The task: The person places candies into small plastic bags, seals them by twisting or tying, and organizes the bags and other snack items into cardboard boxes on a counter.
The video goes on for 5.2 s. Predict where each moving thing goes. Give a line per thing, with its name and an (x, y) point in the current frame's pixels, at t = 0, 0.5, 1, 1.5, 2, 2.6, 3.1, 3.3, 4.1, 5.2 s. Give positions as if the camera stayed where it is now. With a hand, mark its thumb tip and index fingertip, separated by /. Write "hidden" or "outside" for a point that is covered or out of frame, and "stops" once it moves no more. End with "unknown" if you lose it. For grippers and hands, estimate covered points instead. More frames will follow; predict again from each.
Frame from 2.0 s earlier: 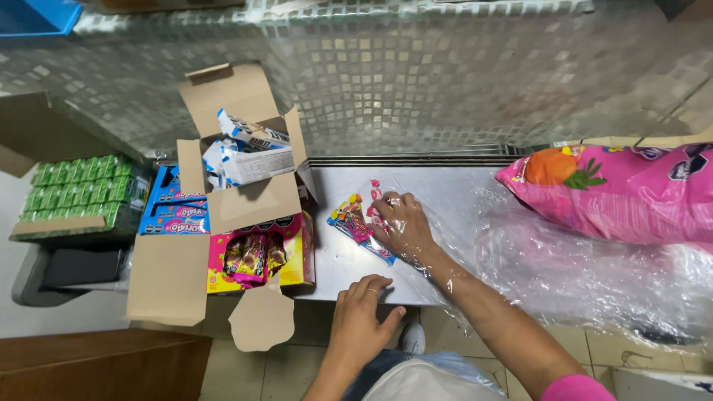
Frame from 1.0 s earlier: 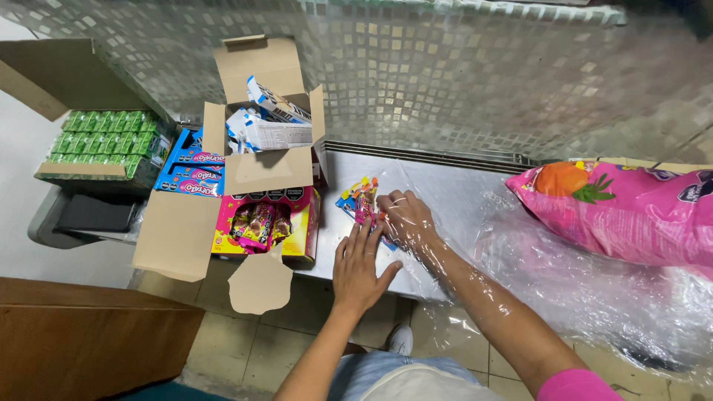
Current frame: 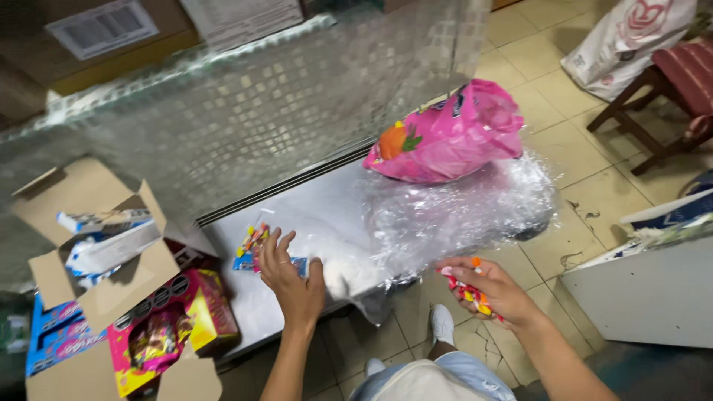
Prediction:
empty clear plastic bag: (323, 265) (323, 265) (323, 265) (309, 252) (308, 259) (304, 264) (301, 262) (304, 260) (293, 256) (293, 256)
handful of small red and orange wrapped candies: (470, 292) (519, 109) hidden hidden hidden hidden hidden hidden hidden hidden
few small yellow and orange wrapped candies: (252, 236) (252, 236) (252, 236) (252, 236) (251, 243) (280, 235) (309, 257) (349, 274) (409, 175) hidden
flat blue candy packet: (267, 264) (267, 264) (267, 264) (267, 264) (243, 270) (261, 251) (295, 273) (340, 285) (385, 188) (473, 108)
pink and yellow wrapped chocolate bar: (257, 254) (257, 254) (257, 254) (257, 254) (257, 267) (286, 273) (312, 278) (364, 287) (429, 211) (535, 116)
left hand: (316, 271)/(297, 243) (476, 212)/(469, 199) (461, 251)/(449, 233) (362, 291)/(361, 275) (347, 317)/(332, 301) (263, 283)/(247, 266) (277, 283)/(251, 264) (274, 281)/(247, 263) (412, 178)/(406, 164) (501, 113)/(494, 100)
right hand: (454, 275)/(439, 274) (502, 117)/(495, 114) (537, 147)/(524, 146) (382, 307)/(354, 290) (271, 292)/(239, 259) (286, 276)/(267, 257) (313, 289)/(304, 277) (360, 301)/(342, 288) (423, 220)/(409, 188) (524, 119)/(519, 103)

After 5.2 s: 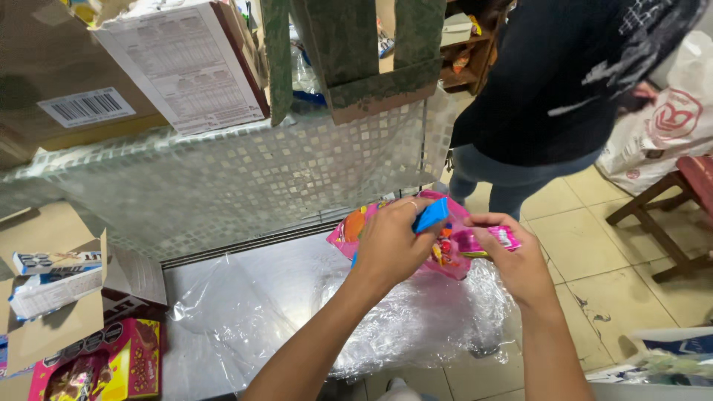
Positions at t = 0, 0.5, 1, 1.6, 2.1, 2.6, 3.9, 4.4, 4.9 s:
empty clear plastic bag: (239, 323) (239, 323) (239, 323) (239, 323) (239, 323) (239, 323) (414, 352) (419, 322) (421, 319)
flat blue candy packet: (423, 221) (244, 325) outside outside outside outside hidden hidden hidden
pink and yellow wrapped chocolate bar: (488, 239) (333, 299) outside (58, 388) (97, 371) (75, 388) hidden hidden hidden
left hand: (443, 235)/(442, 218) (340, 316)/(311, 321) outside outside outside (44, 348)/(39, 323) (307, 349)/(315, 338) (418, 370)/(416, 337) (404, 370)/(397, 315)
right hand: (475, 240)/(473, 223) (356, 307)/(353, 286) outside/(166, 398) (90, 393)/(81, 395) (105, 381)/(98, 372) outside (500, 379)/(514, 344) (488, 301)/(515, 268) (460, 380)/(449, 304)

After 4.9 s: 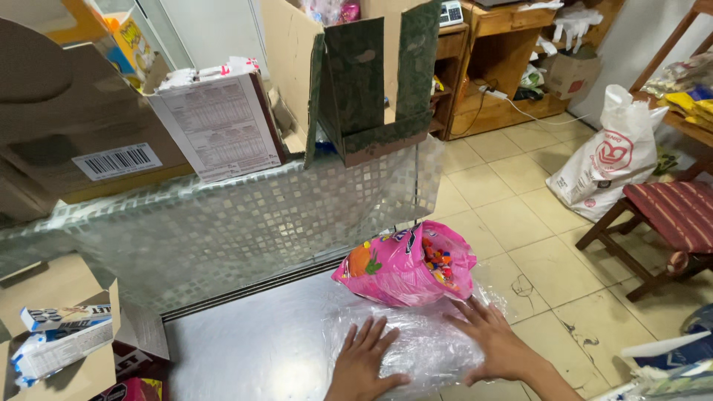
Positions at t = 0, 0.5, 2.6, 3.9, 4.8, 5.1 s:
clear bag filled with assorted candies: hidden hidden (57, 370) outside outside outside
clear bag filled with assorted candies: hidden hidden (116, 354) (216, 375) (264, 385) (265, 388)
left hand: (412, 386)/(400, 335) (269, 138)/(265, 124) outside outside/(210, 369) (254, 365)/(254, 342) (255, 373)/(253, 344)
right hand: (466, 395)/(446, 321) (470, 260)/(473, 298) outside/(307, 349) (217, 353)/(220, 349) (275, 373)/(280, 347) (258, 363)/(254, 361)

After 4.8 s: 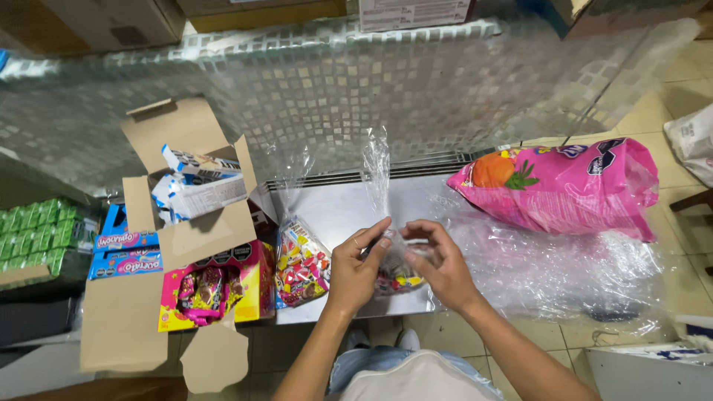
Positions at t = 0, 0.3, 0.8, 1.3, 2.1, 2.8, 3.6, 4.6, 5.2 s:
clear bag filled with assorted candies: (394, 267) (404, 271) (399, 270) (398, 271) (389, 273) (390, 275) (386, 275) (382, 284) (392, 285)
left hand: (388, 247)/(390, 224) (391, 254)/(393, 227) (391, 255)/(395, 225) (384, 252)/(387, 220) (371, 232)/(361, 203) (390, 228)/(403, 225) (383, 220)/(381, 235) (394, 259)/(377, 251) (390, 271)/(379, 273)
right hand: (406, 259)/(407, 236) (398, 246)/(394, 243) (404, 235)/(407, 239) (401, 243)/(404, 230) (394, 222)/(399, 207) (399, 223)/(411, 199) (418, 209)/(419, 206) (381, 249)/(376, 240) (423, 219)/(433, 209)

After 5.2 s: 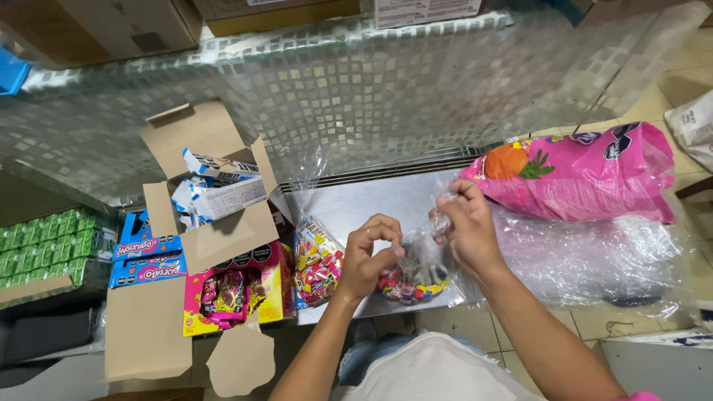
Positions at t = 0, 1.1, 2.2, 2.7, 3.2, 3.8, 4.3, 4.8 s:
left hand: (411, 259)/(400, 262) (413, 257)/(399, 279) (408, 234)/(386, 208) (428, 242)/(409, 204) (424, 256)/(428, 215) (361, 240)/(373, 229) (353, 208)/(340, 206) (392, 249)/(421, 237)
right hand: (440, 209)/(449, 198) (410, 207)/(422, 205) (459, 214)/(460, 182) (405, 244)/(412, 258) (404, 252)/(396, 239) (411, 247)/(406, 249) (394, 254)/(386, 212) (394, 257)/(382, 216)

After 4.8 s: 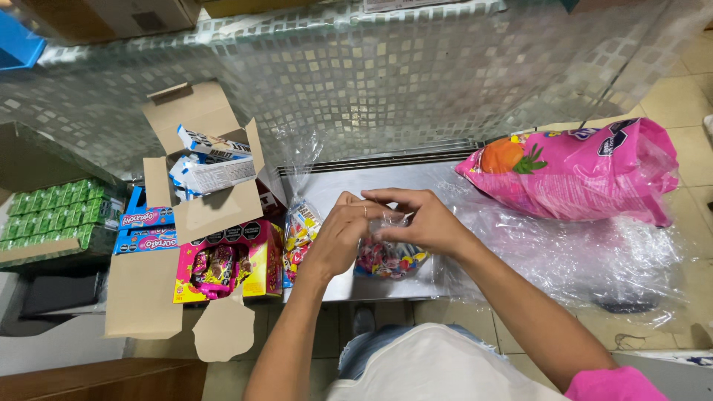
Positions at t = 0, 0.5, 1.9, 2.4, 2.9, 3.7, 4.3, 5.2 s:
clear bag filled with assorted candies: (389, 254) (393, 245) (410, 237) (404, 236) (397, 239) (384, 199) (375, 198) (361, 200)
left hand: (372, 229)/(403, 220) (371, 226)/(369, 190) (461, 188)/(461, 190) (443, 177)/(440, 180) (379, 201)/(390, 205) (434, 301)/(410, 247) (412, 307)/(396, 306) (381, 317)/(379, 311)
right hand: (376, 238)/(368, 197) (400, 197)/(399, 198) (415, 249)/(400, 250) (426, 247)/(406, 250) (448, 175)/(463, 127) (403, 319)/(416, 302) (412, 327)/(420, 282) (379, 245)/(377, 217)

